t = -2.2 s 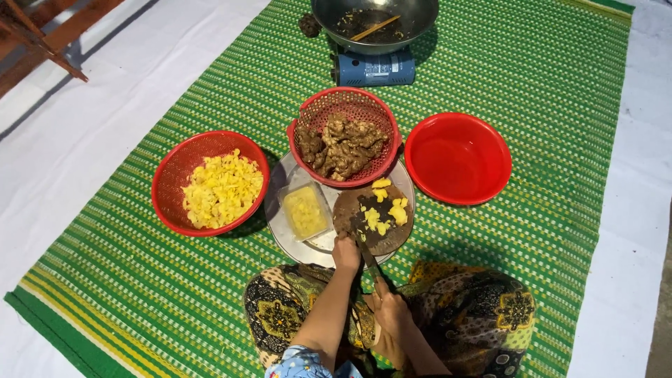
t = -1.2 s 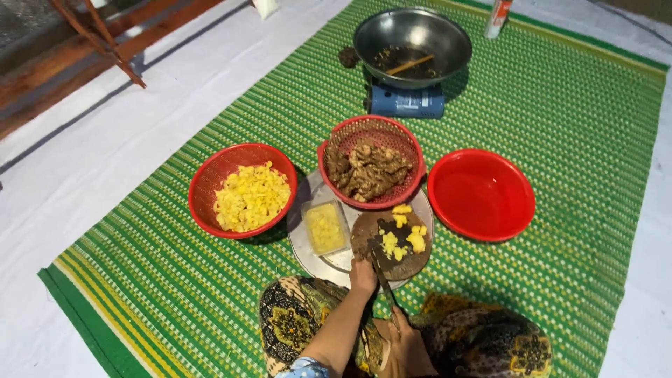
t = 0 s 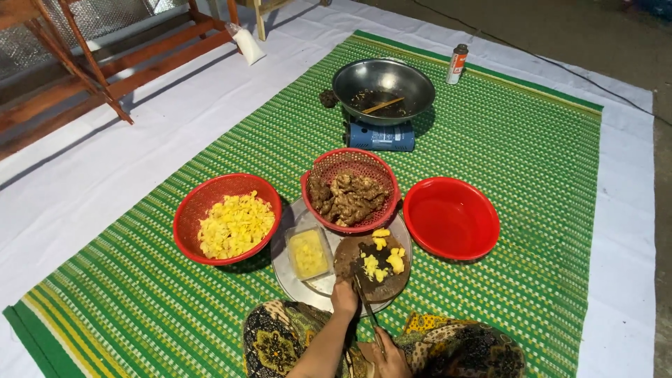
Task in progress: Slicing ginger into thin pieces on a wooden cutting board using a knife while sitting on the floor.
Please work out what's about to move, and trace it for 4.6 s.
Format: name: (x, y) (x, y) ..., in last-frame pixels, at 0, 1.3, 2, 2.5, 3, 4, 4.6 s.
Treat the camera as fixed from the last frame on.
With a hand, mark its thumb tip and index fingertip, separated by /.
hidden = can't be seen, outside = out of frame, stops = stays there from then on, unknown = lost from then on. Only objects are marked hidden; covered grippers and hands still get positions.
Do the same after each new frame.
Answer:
left hand: (346, 290)/(350, 289) (348, 301)/(350, 298) (346, 298)/(348, 296) (346, 299)/(349, 294) (347, 301)/(349, 302) (350, 296)/(350, 285) (350, 304)/(347, 301)
right hand: (373, 342)/(375, 327) (377, 363)/(379, 339) (379, 362)/(380, 339) (377, 358)/(378, 338) stops

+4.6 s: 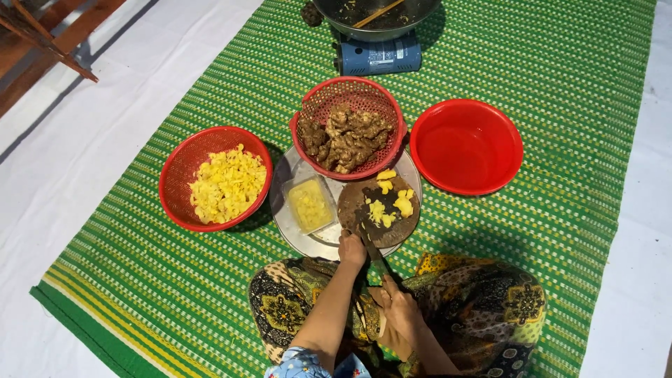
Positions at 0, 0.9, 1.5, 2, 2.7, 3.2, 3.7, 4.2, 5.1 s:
left hand: (359, 247)/(356, 243) (362, 246)/(356, 242) (360, 248)/(355, 247) (364, 248)/(352, 242) (361, 247)/(355, 244) (360, 246)/(355, 227) (361, 249)/(355, 223) (361, 248)/(357, 244) (364, 250)/(358, 223)

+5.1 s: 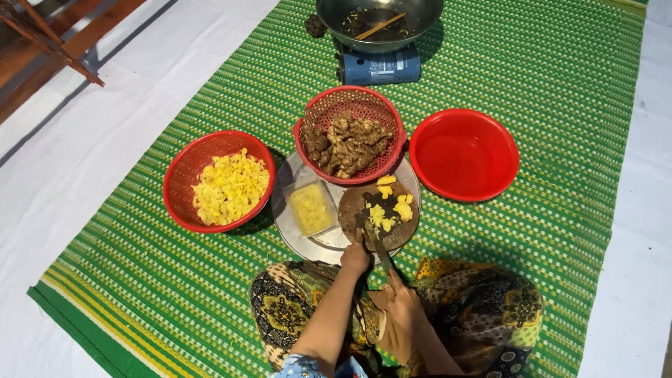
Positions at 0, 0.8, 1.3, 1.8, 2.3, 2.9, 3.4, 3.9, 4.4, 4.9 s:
left hand: (364, 255)/(358, 228) (360, 250)/(357, 249) (359, 250)/(357, 252) (358, 247)/(351, 244) (358, 249)/(355, 247) (359, 250)/(356, 250) (362, 250)/(358, 250) stops
right hand: (389, 289)/(391, 270) (386, 296)/(389, 279) (385, 294)/(387, 277) (385, 294)/(389, 275) (386, 296)/(387, 278) (386, 296)/(387, 278) (385, 293)/(392, 293) (387, 289)/(391, 272) (385, 295)/(388, 277) (380, 283)/(384, 267)

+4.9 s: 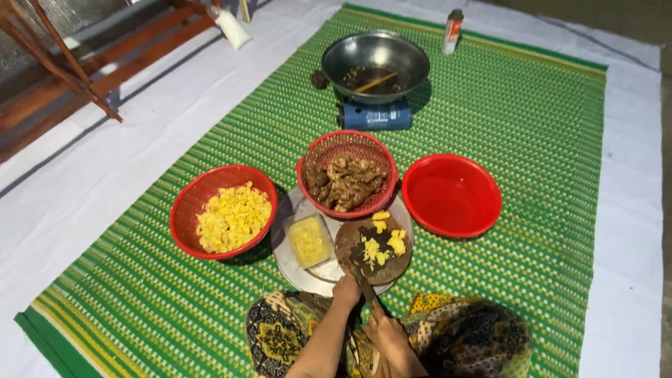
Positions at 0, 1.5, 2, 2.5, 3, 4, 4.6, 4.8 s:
right hand: (371, 322)/(374, 306) (376, 328)/(379, 307) (375, 340)/(378, 318) (378, 338)/(379, 319) (375, 329)/(377, 311) (377, 335)/(378, 317) (377, 332)/(379, 312) (374, 330)/(378, 311)

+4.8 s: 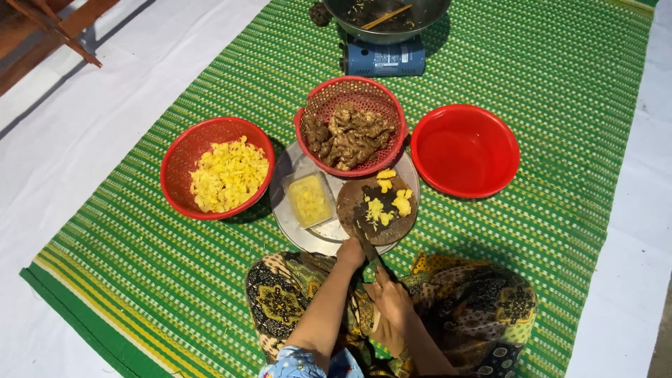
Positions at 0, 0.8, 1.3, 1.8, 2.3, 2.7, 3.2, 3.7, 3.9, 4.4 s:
left hand: (361, 250)/(356, 251) (364, 252)/(358, 255) (364, 252)/(360, 241) (361, 252)/(357, 252) (360, 252)/(355, 251) (363, 252)/(357, 251) (360, 251)/(358, 237) (362, 250)/(360, 246) (363, 248)/(360, 247) (362, 250)/(359, 240)

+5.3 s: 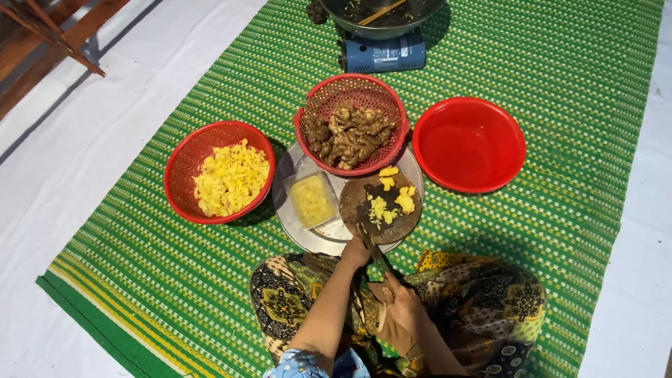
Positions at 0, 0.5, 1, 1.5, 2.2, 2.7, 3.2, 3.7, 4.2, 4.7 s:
left hand: (370, 249)/(365, 247) (371, 252)/(365, 249) (368, 251)/(364, 244) (371, 249)/(367, 247) (369, 252)/(365, 252) (365, 245)/(358, 232) (361, 246)/(358, 233) (365, 249)/(355, 221) (366, 247)/(354, 221) (363, 245)/(357, 230)

